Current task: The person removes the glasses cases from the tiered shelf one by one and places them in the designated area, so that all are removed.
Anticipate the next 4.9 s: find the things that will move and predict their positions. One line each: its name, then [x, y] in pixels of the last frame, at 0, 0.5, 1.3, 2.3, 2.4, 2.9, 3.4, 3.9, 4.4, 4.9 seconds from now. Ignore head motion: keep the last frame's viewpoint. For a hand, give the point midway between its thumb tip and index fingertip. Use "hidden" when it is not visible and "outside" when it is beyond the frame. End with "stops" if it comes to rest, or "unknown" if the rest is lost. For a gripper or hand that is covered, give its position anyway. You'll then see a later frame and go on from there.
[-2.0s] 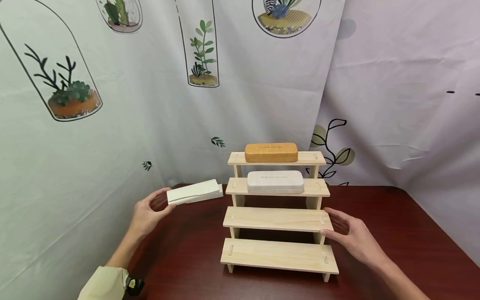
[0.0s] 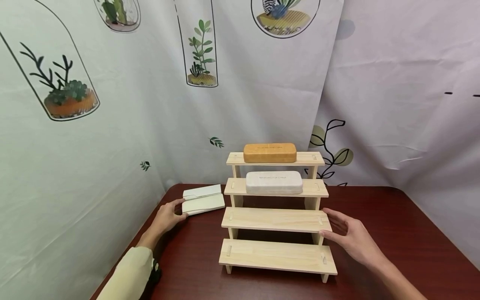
left hand: [180, 209] [180, 209] [179, 207] [178, 207] [177, 207] [176, 204] [175, 193] [186, 183] [205, 179] [226, 178]
right hand: [320, 222] [320, 222] [320, 221] [320, 221] [320, 221] [320, 222] [322, 212] [325, 197] [322, 191] [318, 187]

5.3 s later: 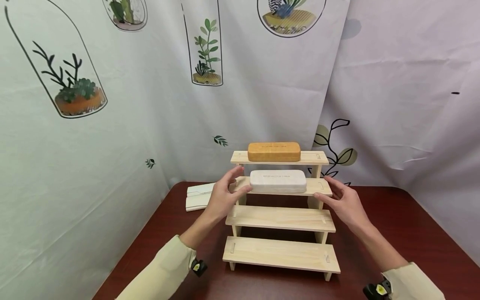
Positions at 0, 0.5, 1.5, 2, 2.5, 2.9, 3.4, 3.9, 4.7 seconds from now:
white glasses case: [278, 181] [278, 181] [278, 181] [278, 180] [277, 180] [276, 180] [275, 182] [275, 182] [269, 182]
left hand: [243, 177] [252, 178] [254, 178] [254, 179] [254, 180] [252, 180] [251, 182] [252, 182] [247, 183]

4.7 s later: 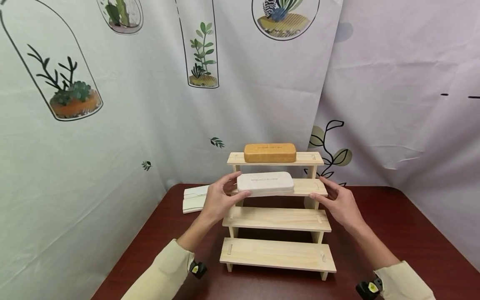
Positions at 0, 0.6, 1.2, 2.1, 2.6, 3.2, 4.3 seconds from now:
white glasses case: [265, 183] [257, 183] [246, 181] [225, 182] [212, 185] [200, 186] [199, 205]
left hand: [243, 184] [234, 184] [222, 183] [200, 185] [188, 188] [174, 190] [175, 207]

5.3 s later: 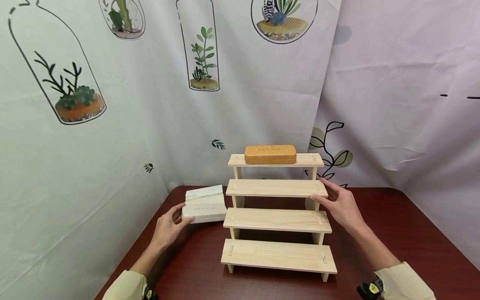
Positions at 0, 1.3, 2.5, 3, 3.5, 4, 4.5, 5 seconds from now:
left hand: [183, 213] [181, 219] [179, 214] [178, 214] [174, 213] [171, 199] [175, 183] [190, 171]

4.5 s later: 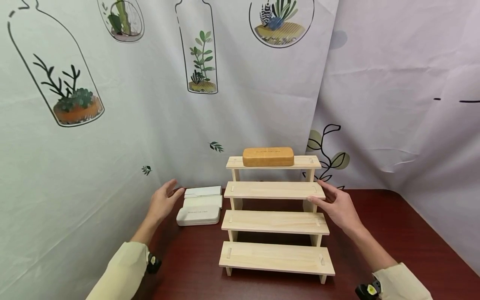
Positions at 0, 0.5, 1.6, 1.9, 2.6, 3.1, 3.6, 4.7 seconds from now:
left hand: [173, 185] [189, 173] [222, 155] [230, 153] [242, 152] stops
right hand: [313, 190] [313, 190] [319, 172] [317, 167] [310, 161] [309, 161] unknown

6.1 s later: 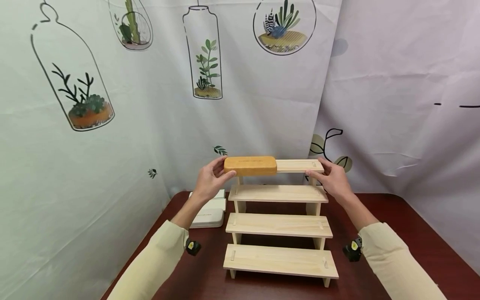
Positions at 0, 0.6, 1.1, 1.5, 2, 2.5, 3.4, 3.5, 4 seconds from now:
orange-brown glasses case: [251, 166] [235, 170] [221, 175] [210, 185] [201, 194] [200, 204] [201, 224] [201, 226] [200, 231]
left hand: [228, 165] [212, 170] [197, 177] [185, 187] [176, 198] [175, 207] [178, 225] [178, 227] [177, 231]

